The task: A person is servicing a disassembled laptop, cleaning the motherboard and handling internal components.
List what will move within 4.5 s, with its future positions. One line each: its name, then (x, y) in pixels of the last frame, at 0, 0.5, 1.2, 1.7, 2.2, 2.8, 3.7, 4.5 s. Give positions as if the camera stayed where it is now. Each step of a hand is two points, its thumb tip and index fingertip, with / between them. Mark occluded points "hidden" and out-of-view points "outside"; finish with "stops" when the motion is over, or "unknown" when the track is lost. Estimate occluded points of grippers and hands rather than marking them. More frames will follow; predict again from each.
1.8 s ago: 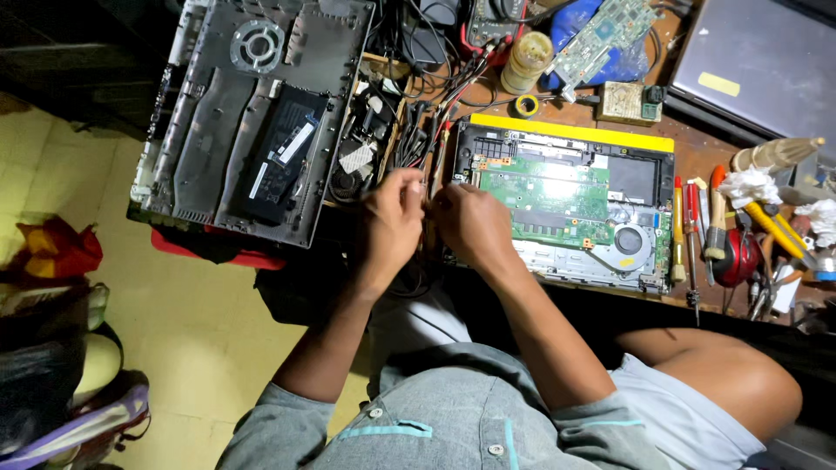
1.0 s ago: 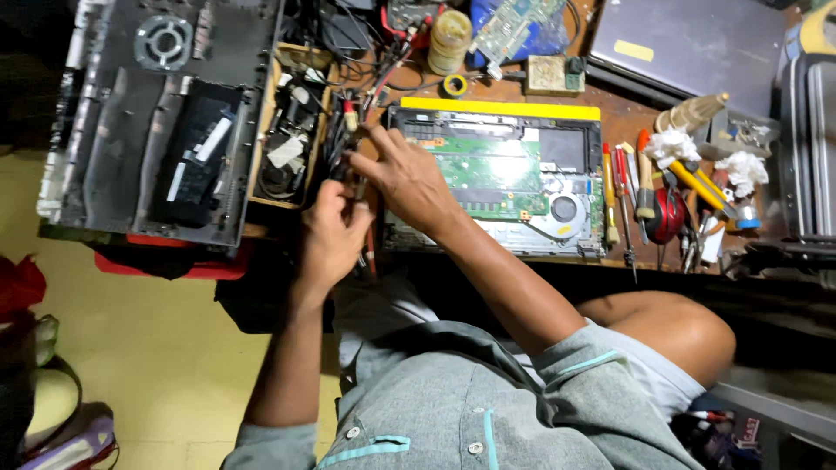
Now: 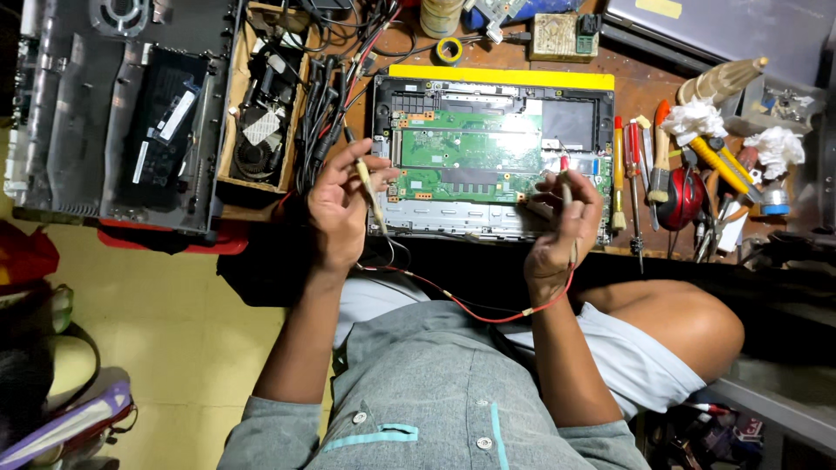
red-tipped multimeter probe with red lead: (567, 198) (527, 195) (501, 196) (500, 193) (501, 192) (501, 194) (570, 211) (565, 222)
black-tipped multimeter probe with black lead: (366, 179) (403, 163) (435, 176) (435, 174) (436, 173) (436, 173) (409, 168) (475, 221)
left hand: (376, 176)/(369, 142) (430, 155)/(445, 145) (455, 169)/(460, 153) (455, 164)/(460, 150) (455, 165)/(461, 154) (455, 163)/(461, 155) (434, 161)/(444, 142) (496, 200)/(509, 182)
right hand: (583, 209)/(568, 174) (515, 180)/(522, 158) (482, 180)/(483, 165) (478, 175)/(481, 158) (479, 175)/(482, 159) (477, 174)/(478, 160) (552, 181)/(553, 152) (562, 201)/(570, 178)

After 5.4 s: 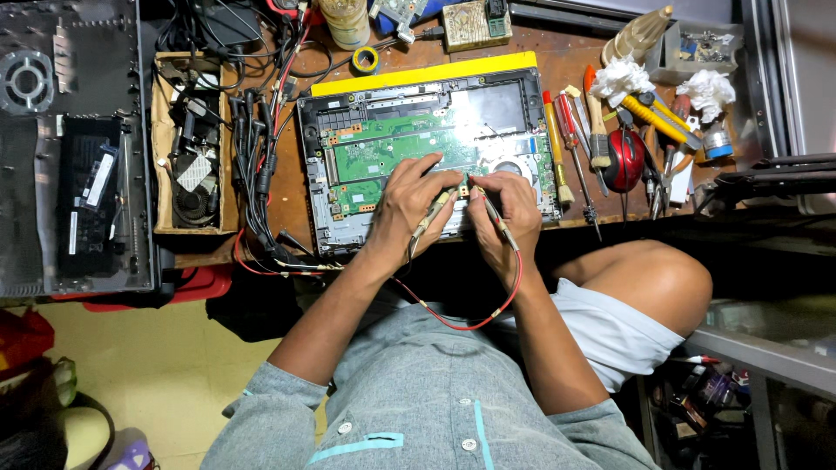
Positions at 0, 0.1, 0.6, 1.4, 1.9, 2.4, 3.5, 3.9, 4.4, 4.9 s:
red-tipped multimeter probe with red lead: (494, 215) (494, 215) (496, 214) (489, 174) (535, 188) (497, 186) (460, 237) stops
black-tipped multimeter probe with black lead: (432, 213) (433, 213) (434, 207) (298, 180) (241, 209) (278, 200) (374, 206) stops
left hand: (453, 195)/(461, 181) (453, 194)/(460, 180) (455, 192)/(459, 178) (322, 141)/(323, 136) (235, 163)/(249, 146) (278, 160)/(288, 152) (402, 208)/(405, 195) (406, 207)/(409, 195) stops
right hand: (475, 190)/(477, 182) (477, 190)/(477, 182) (474, 190)/(475, 182) (462, 148)/(473, 133) (510, 134)/(508, 121) (471, 169)/(480, 149) (433, 223)/(440, 214) stops

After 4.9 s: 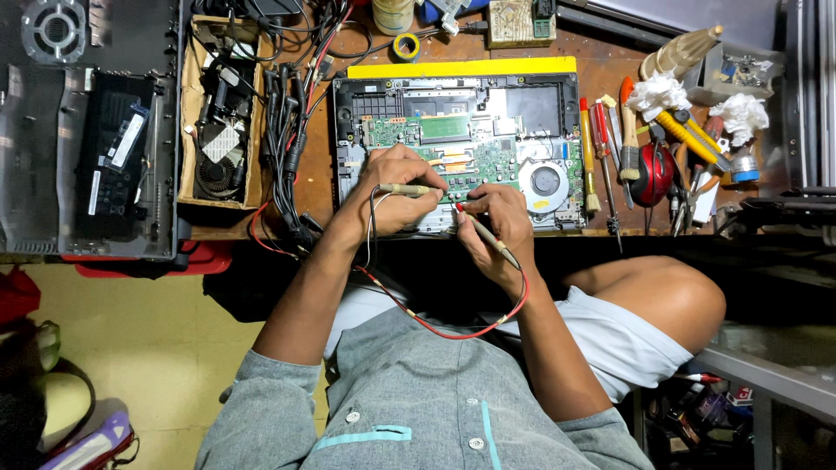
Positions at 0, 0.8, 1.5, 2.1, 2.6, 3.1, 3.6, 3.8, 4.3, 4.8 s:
red-tipped multimeter probe with red lead: (485, 234) (509, 215) (509, 215) (510, 216) (509, 216) (545, 235) (526, 232) stops
black-tipped multimeter probe with black lead: (406, 189) (441, 180) (441, 180) (438, 180) (442, 182) (456, 213) stops
left hand: (438, 196)/(443, 187) (470, 185)/(471, 175) (469, 186)/(472, 178) (468, 186)/(472, 178) (470, 187)/(473, 179) (486, 207)/(494, 193) (483, 202)/(487, 190) stops
right hand: (461, 213)/(467, 210) (490, 193)/(498, 193) (489, 194)/(496, 193) (490, 194)/(497, 195) (490, 194)/(497, 195) (527, 202)/(535, 202) (509, 205)/(519, 203) (510, 206)/(519, 205) (511, 211)/(522, 207) (505, 213)/(516, 209)

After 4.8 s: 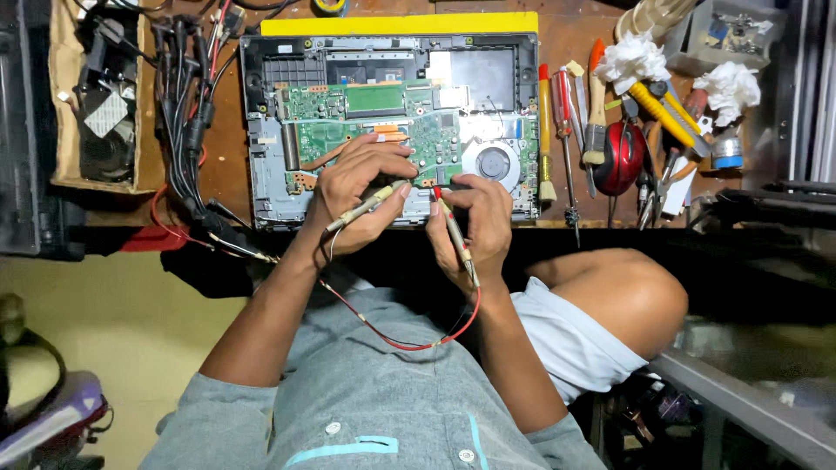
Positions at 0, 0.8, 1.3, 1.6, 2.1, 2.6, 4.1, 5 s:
red-tipped multimeter probe with red lead: (455, 232) (450, 228) (449, 229) (463, 217) (460, 211) (459, 209) (419, 217) (357, 165)
black-tipped multimeter probe with black lead: (366, 206) (365, 213) (364, 211) (377, 204) (384, 205) (385, 203) (249, 159) (264, 159)
left hand: (409, 188)/(413, 176) (408, 193)/(410, 187) (408, 192)/(410, 187) (413, 182)/(420, 170) (420, 179)/(429, 172) (418, 178)/(429, 172) (276, 140)/(271, 116) (287, 144)/(284, 131)
right hand: (433, 205)/(446, 201) (431, 200)/(440, 195) (430, 200)/(438, 195) (449, 188)/(456, 186) (445, 184)/(452, 180) (444, 182)/(452, 176) (396, 188)/(401, 172) (331, 143)/(337, 130)

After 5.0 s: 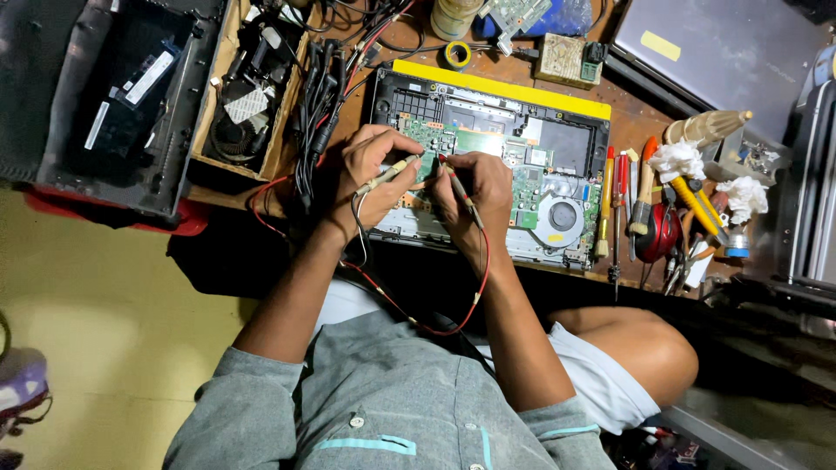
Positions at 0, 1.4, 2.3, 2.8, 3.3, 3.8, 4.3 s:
black-tipped multimeter probe with black lead: (389, 172) (393, 165) (399, 157) (412, 127) (414, 121) (418, 115) (415, 114)
left hand: (413, 163)/(416, 152) (418, 154)/(421, 145) (430, 148)/(434, 136) (439, 140)/(443, 130) stops

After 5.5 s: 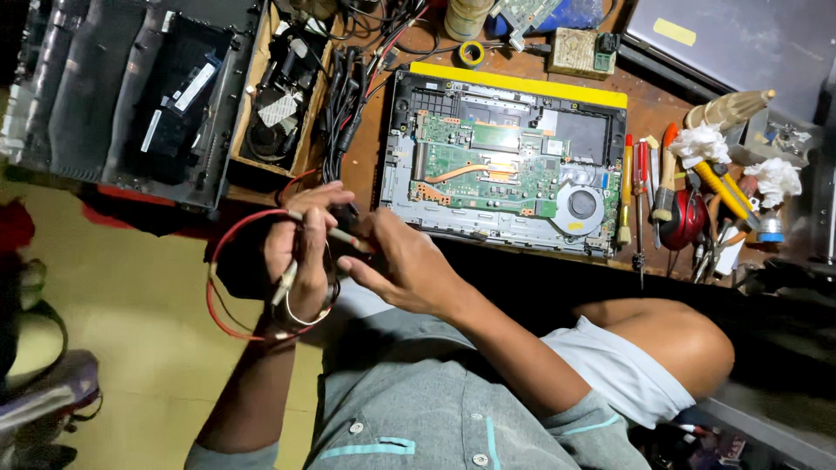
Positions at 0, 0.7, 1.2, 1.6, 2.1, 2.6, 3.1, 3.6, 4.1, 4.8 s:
red-tipped multimeter probe with red lead: (337, 234) (364, 123) (371, 83) stops
black-tipped multimeter probe with black lead: (286, 279) (326, 174) (347, 119) (347, 153) stops
left hand: (331, 215)/(343, 231) (373, 91)/(377, 57) (372, 150)/(382, 140) (385, 178)/(396, 160) (426, 171)/(419, 157) (430, 174)/(417, 158) (435, 164)/(422, 142) (431, 165)/(420, 143) (428, 167)/(416, 145) (424, 167)/(413, 145)
right hand: (347, 264)/(358, 231) (342, 147)/(357, 164) (392, 153)/(382, 128) (527, 149)/(524, 143) (542, 194)/(572, 184) (543, 193)/(568, 178) (595, 201)/(594, 185) (558, 216)/(562, 210) (581, 214)/(581, 209) (662, 247)/(659, 243)

